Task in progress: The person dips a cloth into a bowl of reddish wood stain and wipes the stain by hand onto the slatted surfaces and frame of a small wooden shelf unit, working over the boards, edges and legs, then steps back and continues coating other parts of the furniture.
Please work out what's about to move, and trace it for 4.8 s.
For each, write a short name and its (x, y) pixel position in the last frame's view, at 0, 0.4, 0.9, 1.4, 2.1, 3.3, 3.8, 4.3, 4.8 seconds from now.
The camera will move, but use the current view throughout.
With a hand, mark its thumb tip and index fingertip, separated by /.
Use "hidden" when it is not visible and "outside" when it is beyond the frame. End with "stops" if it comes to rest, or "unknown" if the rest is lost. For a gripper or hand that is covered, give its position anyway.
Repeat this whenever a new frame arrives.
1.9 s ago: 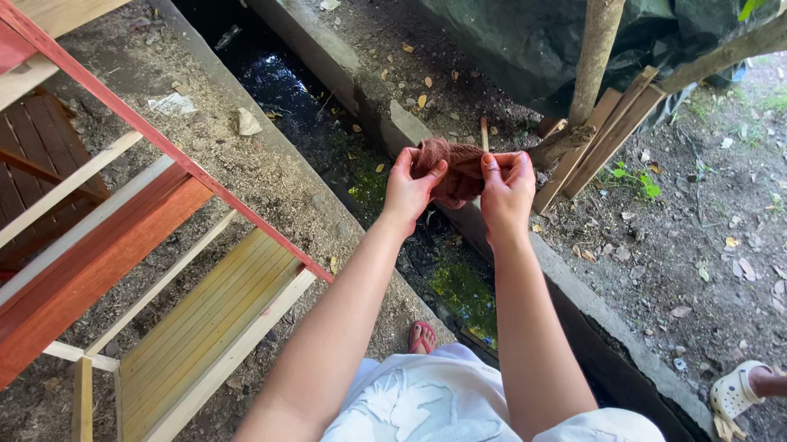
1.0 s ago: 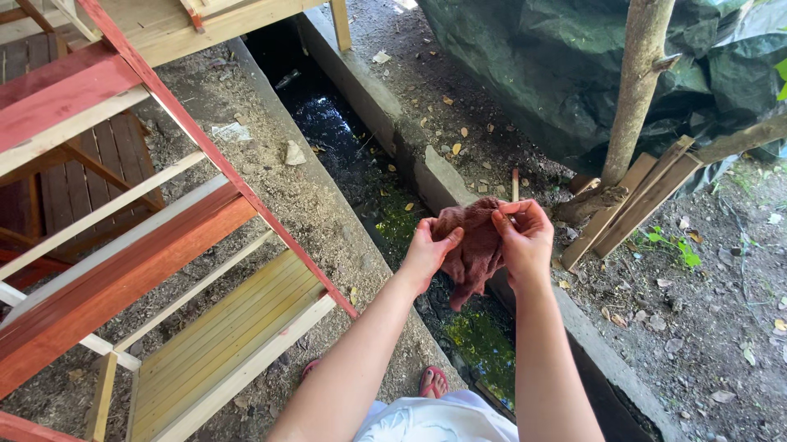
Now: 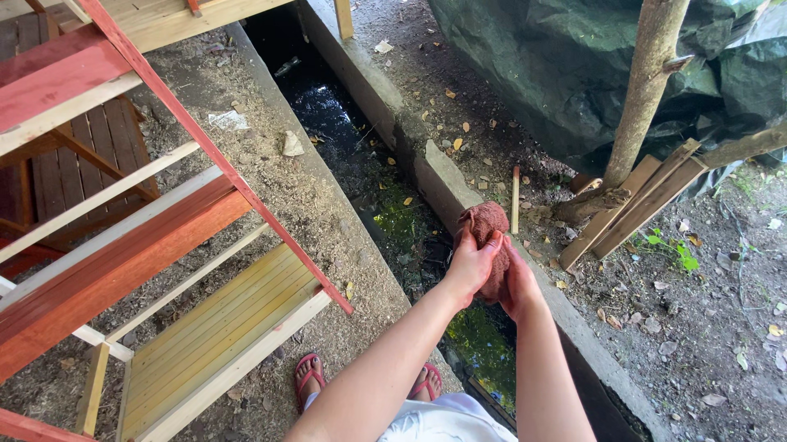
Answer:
reddish-brown stain cloth: (487, 241) (491, 252) (483, 250) (493, 267) (475, 241) (251, 227) (157, 228) (113, 229) (97, 240)
left hand: (499, 233)/(488, 215) (496, 222)/(494, 214) (462, 230)/(459, 228) (433, 234)/(435, 243) (436, 216)/(468, 227) (193, 195)/(228, 199) (110, 215)/(103, 213) (77, 236)/(77, 229) (49, 292)/(39, 297)
right hand: (508, 240)/(488, 241) (534, 233)/(494, 225) (516, 226)/(507, 238) (554, 229)/(535, 240) (508, 209)/(492, 206) (270, 197)/(247, 210) (173, 196)/(162, 210) (122, 215)/(119, 227) (91, 239)/(98, 239)

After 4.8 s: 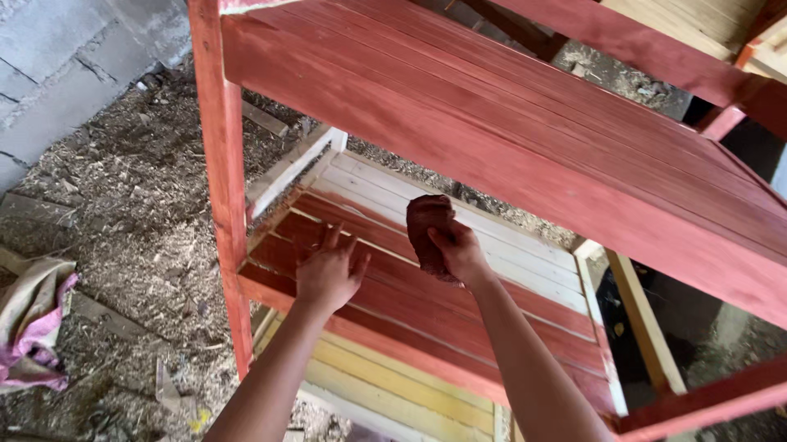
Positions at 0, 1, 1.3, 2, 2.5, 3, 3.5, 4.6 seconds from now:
reddish-brown stain cloth: (429, 233) (458, 249) (324, 182) (538, 277) (456, 249) (477, 254) (547, 273) (545, 247)
left hand: (365, 255)/(352, 235) (334, 241)/(325, 213) (331, 258)/(319, 217) (370, 239)/(362, 212) (415, 263)/(409, 229) (410, 272)/(400, 240) (398, 248)/(383, 220) (371, 230)/(362, 202)
right hand: (429, 233)/(428, 227) (469, 266)/(460, 255) (343, 193)/(324, 182) (547, 294)/(543, 273) (467, 266)/(473, 263) (467, 268)/(484, 249) (543, 274)/(554, 268) (539, 251)/(548, 240)

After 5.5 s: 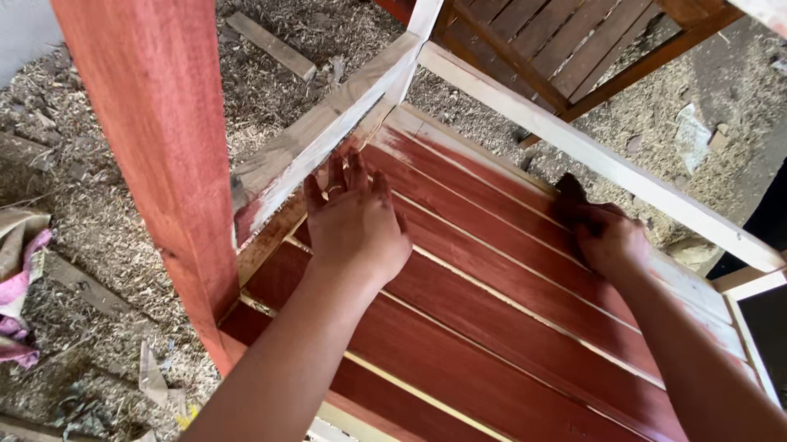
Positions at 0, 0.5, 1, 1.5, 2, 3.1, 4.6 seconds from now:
reddish-brown stain cloth: (574, 206) (390, 130) (408, 118) (412, 111) (500, 157) (425, 130) (613, 263)
left hand: (393, 209)/(370, 162) (388, 204)/(373, 149) (393, 204)/(384, 165) (403, 201)/(397, 182) (402, 218)/(387, 166) (401, 215)/(388, 186) (527, 300)/(527, 249)
right hand: (574, 226)/(574, 211) (392, 149)/(380, 132) (418, 130)/(399, 109) (426, 130)/(412, 112) (495, 162)/(494, 147) (432, 157)/(427, 136) (612, 273)/(619, 272)

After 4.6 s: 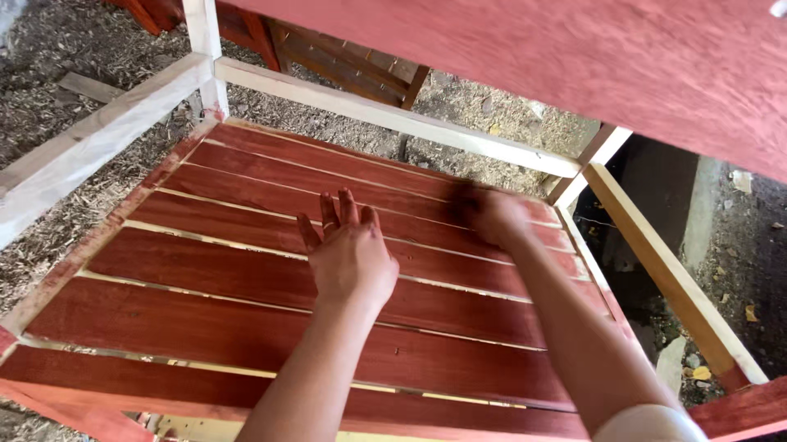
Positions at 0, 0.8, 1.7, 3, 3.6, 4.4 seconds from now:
reddish-brown stain cloth: (466, 203) (540, 219) (348, 162) (427, 208) (472, 197) (544, 218)
left hand: (372, 249)/(364, 206) (382, 253)/(372, 205) (241, 256)/(241, 198) (300, 252)/(309, 203) (400, 266)/(405, 228) (365, 267)/(361, 227)
right hand: (465, 210)/(474, 209) (548, 225)/(545, 214) (380, 182)/(357, 163) (461, 225)/(435, 214) (496, 207)/(492, 194) (557, 227)/(560, 203)

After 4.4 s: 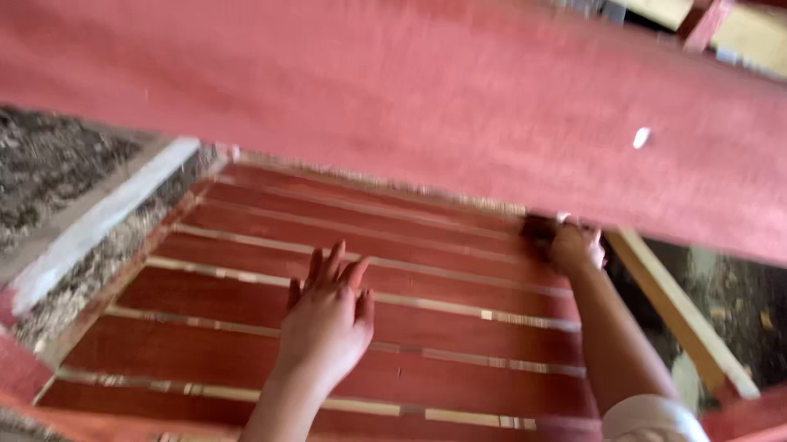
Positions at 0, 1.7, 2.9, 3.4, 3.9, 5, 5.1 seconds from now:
reddish-brown stain cloth: (541, 233) (268, 259) (149, 281) (221, 327) (269, 329) (416, 249) (409, 243)
left hand: (365, 290)/(361, 251) (201, 338)/(198, 295) (84, 415)/(87, 361) (51, 434)/(52, 382) (150, 381)/(156, 332) (227, 301)/(215, 246) (227, 300)/(213, 248)
right hand: (553, 241)/(556, 218) (259, 293)/(277, 278) (154, 285)/(150, 257) (239, 361)/(215, 338) (288, 362)/(263, 335) (416, 262)/(409, 242) (414, 262)/(405, 241)

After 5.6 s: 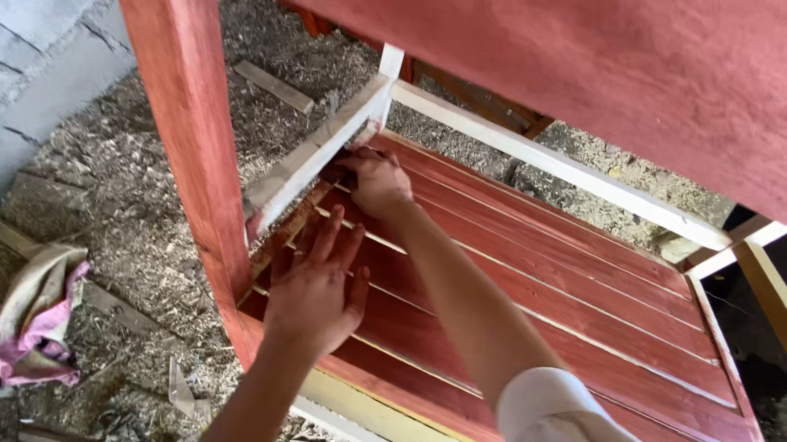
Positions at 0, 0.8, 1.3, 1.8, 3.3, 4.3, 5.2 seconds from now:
reddish-brown stain cloth: (343, 168) (376, 141) (379, 144) (479, 172) (380, 172) (605, 271) (612, 318)
left hand: (359, 271)/(358, 220) (365, 275)/(360, 219) (365, 273)/(359, 221) (360, 270)/(356, 227) (357, 304)/(364, 250) (389, 308)/(395, 262) (443, 353)/(453, 305)
right hand: (370, 193)/(351, 164) (394, 158)/(377, 140) (403, 159)/(373, 137) (491, 188)/(485, 170) (394, 191)/(391, 178) (598, 290)/(603, 265) (620, 347)/(618, 320)

